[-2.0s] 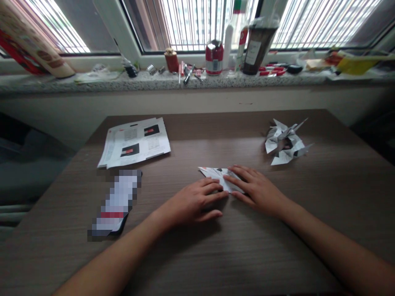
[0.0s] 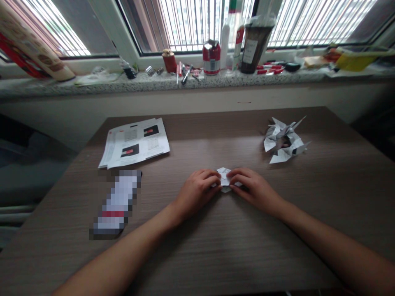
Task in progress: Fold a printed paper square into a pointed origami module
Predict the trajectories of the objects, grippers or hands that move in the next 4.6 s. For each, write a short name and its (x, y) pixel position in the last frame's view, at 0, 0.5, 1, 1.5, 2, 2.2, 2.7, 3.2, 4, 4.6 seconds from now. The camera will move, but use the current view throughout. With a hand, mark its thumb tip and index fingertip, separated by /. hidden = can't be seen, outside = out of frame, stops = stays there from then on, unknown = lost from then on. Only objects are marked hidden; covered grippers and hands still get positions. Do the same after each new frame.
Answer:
left hand: (220, 188)/(222, 185) (221, 183)/(221, 182) (220, 186)/(223, 184) (219, 193)/(226, 185) (218, 194)/(224, 186) (218, 194)/(225, 185) (218, 195)/(225, 185) (219, 200)/(225, 186) (222, 203)/(226, 185) (223, 206)/(226, 188)
right hand: (233, 187)/(230, 187) (232, 185)/(228, 183) (232, 185)/(228, 185) (235, 189)/(225, 185) (235, 189)/(226, 185) (236, 190)/(226, 185) (236, 190)/(226, 184) (235, 199)/(226, 182) stops

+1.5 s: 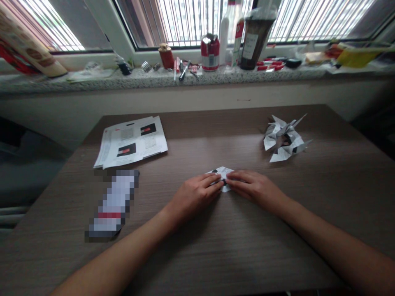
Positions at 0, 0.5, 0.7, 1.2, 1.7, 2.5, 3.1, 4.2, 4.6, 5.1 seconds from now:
left hand: (219, 192)/(225, 184) (217, 194)/(223, 186) (217, 194)/(224, 185) (217, 195)/(224, 184) (218, 200)/(225, 186) (222, 203)/(225, 185) (223, 206)/(226, 188) (226, 208)/(229, 187) (225, 210)/(230, 192) (224, 208)/(231, 192)
right hand: (235, 188)/(225, 185) (235, 189)/(226, 185) (235, 189)/(225, 185) (236, 190)/(225, 183) (235, 198)/(225, 181) (235, 198)/(225, 182) (236, 198)/(224, 181) (238, 187)/(226, 173) (234, 182)/(224, 173) (230, 186)/(224, 175)

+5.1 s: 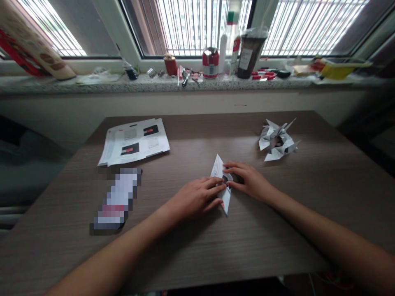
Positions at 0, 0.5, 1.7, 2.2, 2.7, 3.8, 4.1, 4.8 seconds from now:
left hand: (223, 202)/(229, 188) (224, 204)/(229, 187) (223, 206)/(229, 189) (221, 205)/(226, 189) (220, 204)/(224, 190) (212, 190)/(219, 182) (213, 190)/(219, 182) (216, 194)/(220, 185)
right hand: (228, 183)/(223, 173) (232, 192)/(223, 171) (231, 191)/(223, 169) (232, 193)/(223, 178) (234, 195)/(222, 183) (235, 189)/(224, 178) (235, 184)/(225, 176) (234, 180)/(230, 177)

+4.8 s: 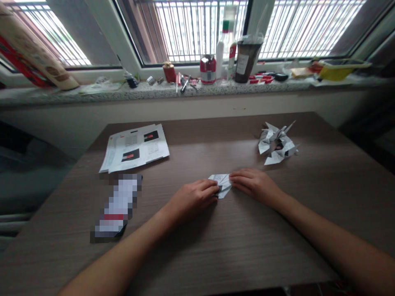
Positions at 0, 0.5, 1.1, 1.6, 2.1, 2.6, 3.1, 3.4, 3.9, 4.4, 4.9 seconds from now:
left hand: (216, 199)/(220, 190) (217, 204)/(222, 190) (216, 199)/(221, 190) (217, 200)/(222, 191) (211, 194)/(219, 187) (210, 185)/(213, 174) (214, 196)/(220, 187) (214, 196)/(221, 186) (215, 195)/(220, 188) (216, 192)/(219, 189) (216, 189)/(217, 187)
right hand: (234, 185)/(230, 182) (233, 202)/(225, 176) (245, 181)/(239, 166) (236, 188)/(230, 184) (236, 185)/(231, 184) (239, 179)/(236, 178) (239, 176)/(234, 174) (233, 189)/(227, 182) (231, 192)/(225, 190) (231, 191)/(226, 190) (229, 189)/(228, 189)

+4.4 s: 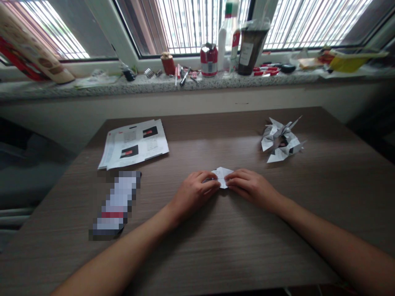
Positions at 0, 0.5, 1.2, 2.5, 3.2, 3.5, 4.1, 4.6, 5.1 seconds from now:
left hand: (216, 189)/(219, 187) (216, 187)/(217, 185) (216, 183)/(218, 183) (216, 194)/(223, 184) (205, 196)/(216, 186) (205, 195)/(216, 186) (205, 190)/(212, 185) (215, 202)/(222, 184) (217, 199)/(221, 182)
right hand: (232, 189)/(227, 188) (230, 187)/(228, 187) (230, 184)/(228, 184) (234, 199)/(222, 184) (238, 197)/(225, 183) (246, 203)/(234, 183) (246, 203)/(234, 182) (242, 204)/(230, 184) (236, 211)/(221, 195)

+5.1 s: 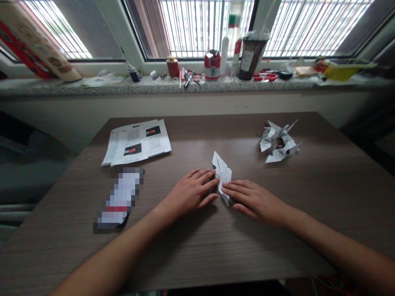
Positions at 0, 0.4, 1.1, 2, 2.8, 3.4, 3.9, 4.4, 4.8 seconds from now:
left hand: (218, 197)/(221, 181) (218, 196)/(220, 183) (218, 194)/(220, 181) (217, 187)/(218, 186) (217, 182)/(219, 181) (215, 187)/(222, 181) (212, 187)/(221, 180) (210, 189)/(223, 182) (209, 190)/(224, 182)
right hand: (235, 207)/(222, 192) (234, 184)/(223, 175) (232, 188)/(224, 180) (228, 186)/(226, 185) (229, 184)/(223, 182) (231, 189)/(222, 184) (230, 188)/(222, 185) (231, 189)/(222, 185) (230, 194)/(221, 184)

